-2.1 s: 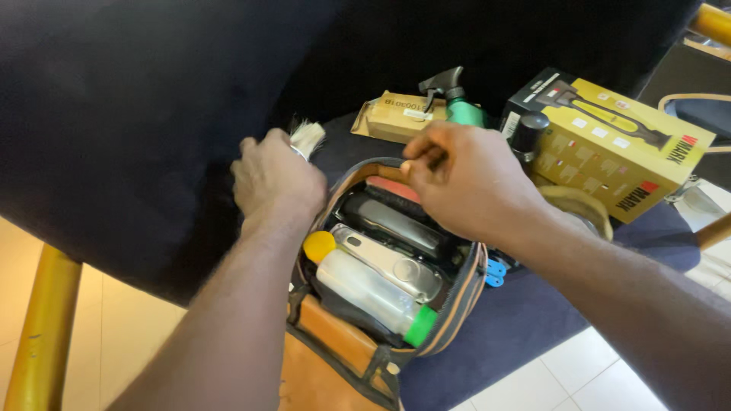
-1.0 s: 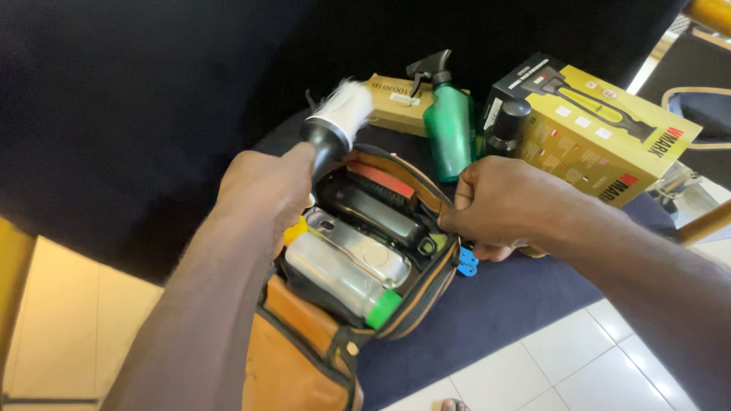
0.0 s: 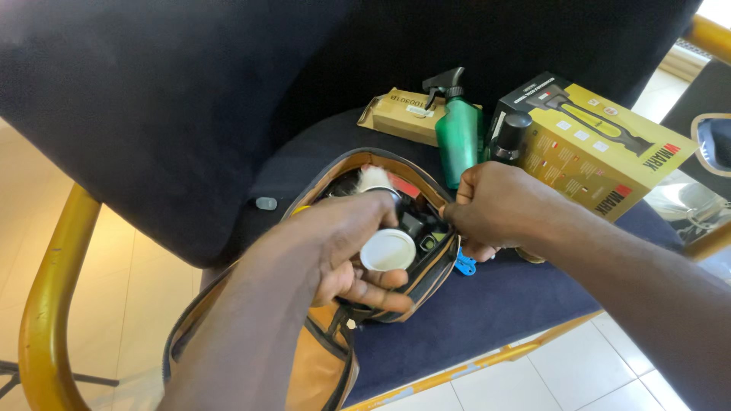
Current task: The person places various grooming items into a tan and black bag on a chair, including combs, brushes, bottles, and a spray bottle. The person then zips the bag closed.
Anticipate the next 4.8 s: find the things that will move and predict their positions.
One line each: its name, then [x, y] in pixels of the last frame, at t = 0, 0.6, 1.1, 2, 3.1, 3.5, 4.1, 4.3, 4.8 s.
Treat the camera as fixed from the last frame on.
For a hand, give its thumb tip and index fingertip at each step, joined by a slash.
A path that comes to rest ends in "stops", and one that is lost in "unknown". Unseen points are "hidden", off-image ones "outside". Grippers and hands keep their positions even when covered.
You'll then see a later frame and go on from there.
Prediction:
neck duster brush with white bristles: [382, 211] [400, 183] [392, 185] [382, 174] [390, 189] [390, 189] [390, 189] [390, 189] [394, 184]
left hand: [397, 217]/[397, 236] [417, 227]/[385, 229] [398, 204]/[407, 220] [381, 205]/[388, 222] [260, 183]/[261, 180] [267, 187]/[260, 184] [343, 174]/[321, 163] [326, 185]/[308, 172] [405, 175]/[394, 204]
right hand: [444, 209]/[470, 223] [436, 207]/[456, 220] [433, 192]/[450, 215] [380, 187]/[384, 179] [385, 179]/[384, 166] [397, 180]/[395, 174] [427, 190]/[419, 186] [428, 196]/[432, 197] [400, 235]/[414, 181]

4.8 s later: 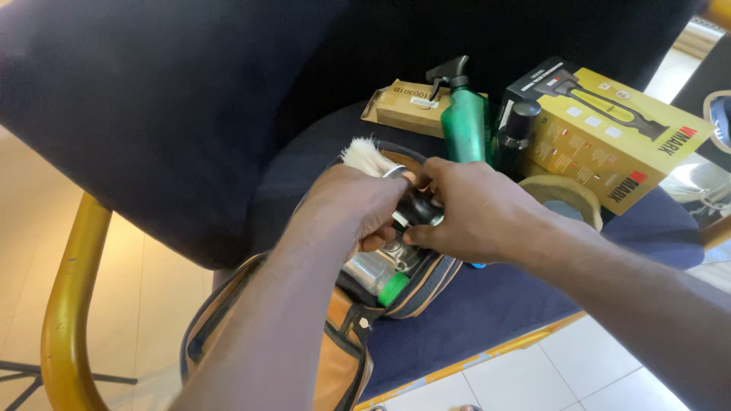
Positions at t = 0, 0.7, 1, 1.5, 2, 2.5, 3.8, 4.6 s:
neck duster brush with white bristles: [395, 183] [394, 192] [400, 183] [400, 187] [392, 180] [404, 186] [407, 196] [407, 196]
green spray bottle: [465, 123] [465, 123] [465, 123] [465, 123] [465, 123] [465, 123] [452, 133] [444, 110]
left hand: [406, 176]/[396, 206] [394, 182]/[388, 200] [401, 178]/[390, 200] [420, 204]/[391, 228] [429, 205]/[409, 231] [446, 206]/[422, 235] [370, 142]/[368, 179] [358, 117]/[357, 146]
right hand: [404, 238]/[416, 181] [414, 226]/[417, 192] [417, 213]/[419, 186] [423, 229]/[440, 186] [454, 197]/[460, 216] [466, 203]/[477, 228] [430, 116]/[457, 76] [427, 110]/[441, 70]

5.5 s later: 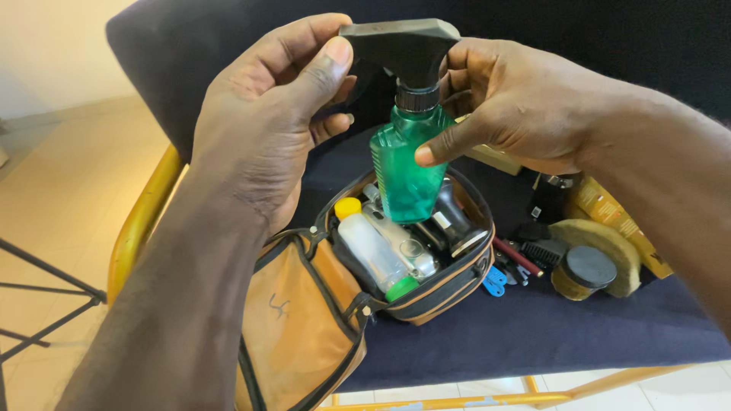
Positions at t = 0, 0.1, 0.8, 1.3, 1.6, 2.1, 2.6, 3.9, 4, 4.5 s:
green spray bottle: [411, 154] [400, 155] [395, 227] [402, 228] [398, 228] [395, 229] [387, 231] [404, 243] stops
small yellow jar with dark lid: [584, 272] [584, 272] [584, 272] hidden hidden hidden hidden [575, 272] [565, 269] [430, 190]
left hand: [342, 52]/[344, 26] [325, 61]/[327, 35] [309, 177]/[312, 190] [359, 157]/[354, 179] [360, 155]/[343, 158] [356, 206]/[348, 177] [341, 180]/[338, 186] [401, 151]/[394, 158] [353, 158]/[346, 167] [308, 209]/[300, 196]
right hand: [426, 165]/[408, 108] [418, 167]/[403, 115] [401, 174]/[404, 166] [399, 250]/[417, 207] [414, 235]/[435, 214] [415, 238]/[429, 214] [404, 223]/[420, 214] [559, 289]/[596, 255] [550, 282]/[596, 253] [434, 189]/[459, 170]

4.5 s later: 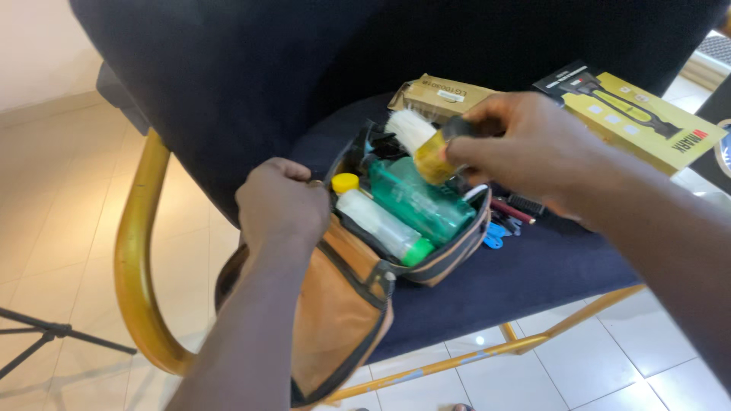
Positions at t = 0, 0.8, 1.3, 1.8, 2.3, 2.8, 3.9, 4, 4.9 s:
small yellow jar with dark lid: [443, 153] [345, 171] [347, 166] stops
flat round tan sponge: [571, 187] [571, 187] [571, 187] [568, 187] [540, 138] [382, 202] [357, 193] stops
black clipper guard comb: [535, 198] [535, 198] [535, 198] [535, 198] [535, 198] hidden [539, 190] [531, 183] [449, 118]
left hand: [317, 189]/[305, 180] [329, 185]/[316, 198] [317, 153]/[313, 159] [505, 108]/[499, 114] [358, 136]/[356, 141] [365, 191]/[366, 219] [453, 133]/[444, 139] [449, 130]/[442, 136] [406, 141]/[395, 145]
right hand: [446, 152]/[461, 135] [349, 187]/[362, 165] [408, 122]/[408, 114] [583, 202]/[585, 177] [552, 180]/[566, 161] [395, 191]/[414, 192] [541, 207]/[525, 179] [531, 197]/[513, 171] [464, 117]/[474, 129]

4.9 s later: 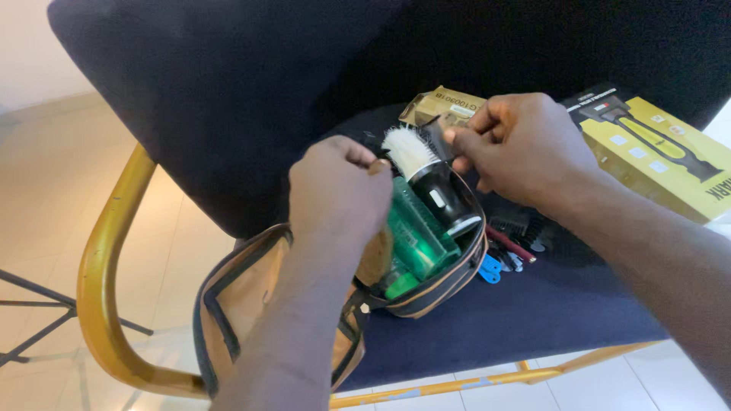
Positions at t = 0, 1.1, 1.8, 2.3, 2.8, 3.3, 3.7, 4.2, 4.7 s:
black clipper guard comb: [440, 137] [422, 210] hidden hidden hidden hidden hidden hidden hidden
black clipper guard comb: [511, 220] [511, 220] [511, 220] [511, 220] [511, 220] [511, 220] [511, 220] [505, 223] [512, 169]
left hand: [386, 161]/[375, 164] [410, 213]/[379, 178] [405, 201]/[409, 197] [405, 198]/[404, 198] [446, 225]/[438, 217] [454, 202]/[449, 210] [442, 200]/[445, 199] [441, 206]/[443, 192] [434, 194]/[432, 193]
right hand: [455, 138]/[468, 150] [428, 213]/[431, 219] [473, 220]/[454, 229] [481, 191]/[487, 190] [455, 230]/[477, 246] [462, 209]/[475, 227] [560, 222]/[556, 214] [517, 240]/[499, 206] [530, 174]/[515, 168]

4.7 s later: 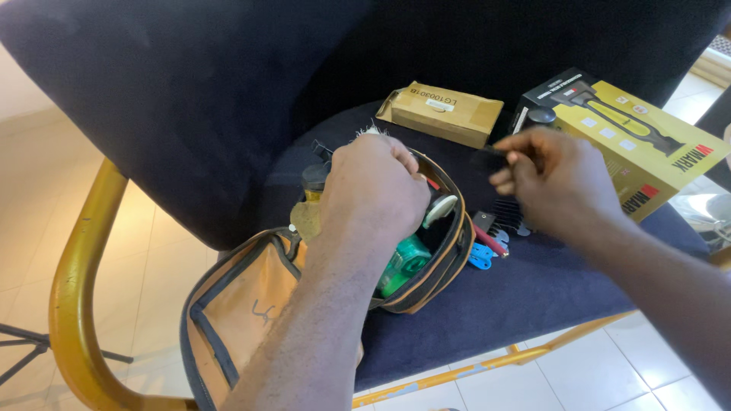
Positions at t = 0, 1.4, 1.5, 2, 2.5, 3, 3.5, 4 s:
black clipper guard comb: [491, 158] [439, 215] [446, 216] hidden hidden hidden hidden hidden
black clipper guard comb: [507, 215] hidden hidden hidden [509, 225] [487, 207] [440, 207] [461, 210]
left hand: [422, 189]/[419, 189] [424, 202]/[421, 207] [426, 200]/[414, 200] [433, 203]/[419, 210] [428, 203]/[411, 195] [463, 206]/[448, 161] [416, 216]/[423, 195] [441, 237]/[420, 218]
right hand: [509, 161]/[494, 156] [453, 219]/[472, 236] [453, 219]/[466, 239] [486, 212]/[490, 229] [519, 243]/[514, 211] [486, 196]/[488, 185] [455, 216]/[455, 205] [445, 233]/[454, 248]

